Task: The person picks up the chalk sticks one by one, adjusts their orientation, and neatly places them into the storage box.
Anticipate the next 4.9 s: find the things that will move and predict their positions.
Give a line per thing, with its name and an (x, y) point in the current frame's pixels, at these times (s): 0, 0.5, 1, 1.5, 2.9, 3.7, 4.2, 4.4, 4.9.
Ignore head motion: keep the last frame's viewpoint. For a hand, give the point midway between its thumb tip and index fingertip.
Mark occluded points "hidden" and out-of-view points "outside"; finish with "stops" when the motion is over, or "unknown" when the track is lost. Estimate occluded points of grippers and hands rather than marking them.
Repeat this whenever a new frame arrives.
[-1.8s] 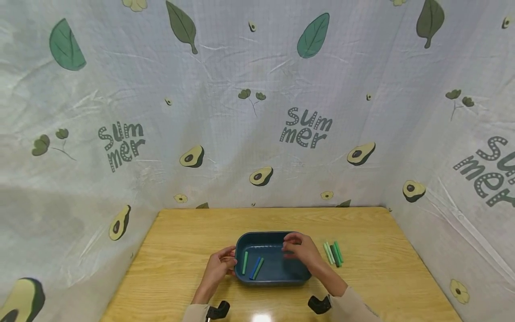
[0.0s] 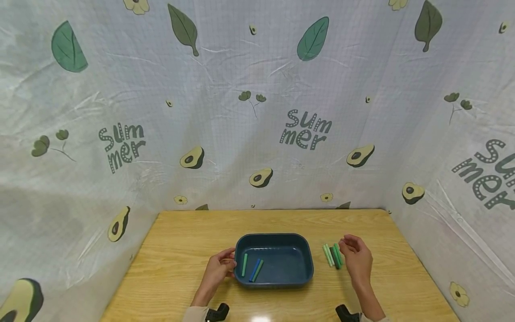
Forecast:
green chalk stick: (339, 254) (339, 254) (339, 254) (339, 254) (337, 252) (340, 244) (333, 242) (330, 241) (323, 237)
right hand: (338, 239) (343, 244) (342, 250) (342, 252) (338, 252) (338, 246) (331, 240) (329, 239) (321, 234)

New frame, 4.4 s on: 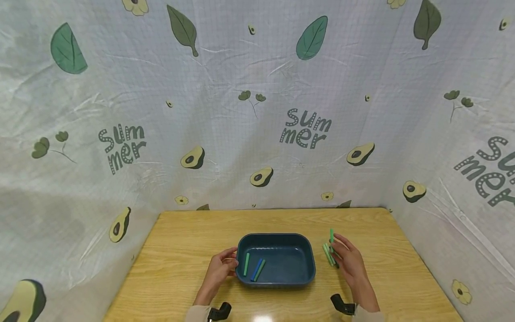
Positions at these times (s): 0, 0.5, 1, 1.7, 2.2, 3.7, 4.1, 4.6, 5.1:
green chalk stick: (332, 241) (324, 237) (314, 231) (299, 232) (286, 245) (269, 267) stops
right hand: (330, 238) (322, 234) (312, 228) (297, 229) (284, 241) (269, 257) (277, 246) (292, 236) (311, 233)

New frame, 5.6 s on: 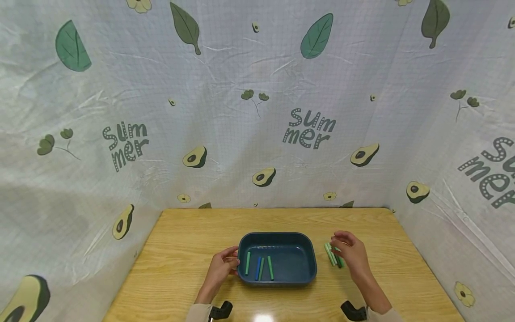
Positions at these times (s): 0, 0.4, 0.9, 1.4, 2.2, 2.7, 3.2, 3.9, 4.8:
green chalk stick: (340, 259) (340, 259) (340, 259) (340, 259) (338, 254) (338, 253) (340, 252) (342, 247) (334, 238)
right hand: (330, 236) (341, 240) (344, 246) (343, 252) (339, 254) (338, 254) (340, 252) (342, 245) (333, 232)

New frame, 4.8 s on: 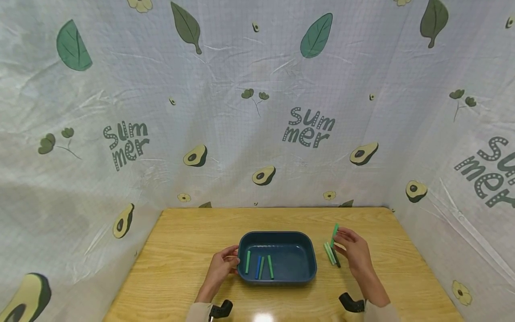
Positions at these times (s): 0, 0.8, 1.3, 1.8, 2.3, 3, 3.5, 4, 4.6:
green chalk stick: (334, 236) (313, 232) (299, 242) (288, 249) (281, 258) (273, 267) stops
right hand: (333, 231) (311, 229) (296, 237) (286, 245) (278, 255) (276, 258) (280, 246) (293, 238) (308, 237)

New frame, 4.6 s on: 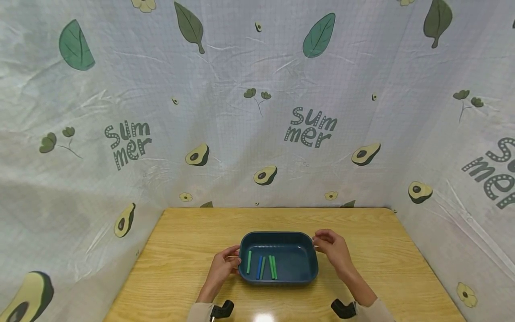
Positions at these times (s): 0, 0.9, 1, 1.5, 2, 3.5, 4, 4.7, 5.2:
dark gray chalk stick: (337, 254) (337, 254) (337, 254) (337, 254) (337, 254) (336, 251) (339, 249) (343, 247) (345, 245)
right hand: (311, 236) (337, 236) (338, 237) (340, 246) (339, 250) (334, 250) (339, 248) (342, 246) (343, 240)

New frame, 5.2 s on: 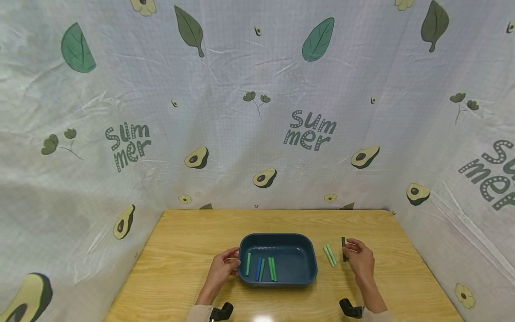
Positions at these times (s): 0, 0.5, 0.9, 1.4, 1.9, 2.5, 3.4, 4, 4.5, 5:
dark gray chalk stick: (344, 249) (343, 245) (334, 239) (320, 237) (306, 241) (291, 248) (282, 263) (281, 267) stops
right hand: (342, 244) (340, 240) (333, 233) (319, 232) (303, 234) (289, 242) (279, 257) (278, 256) (286, 245) (301, 238)

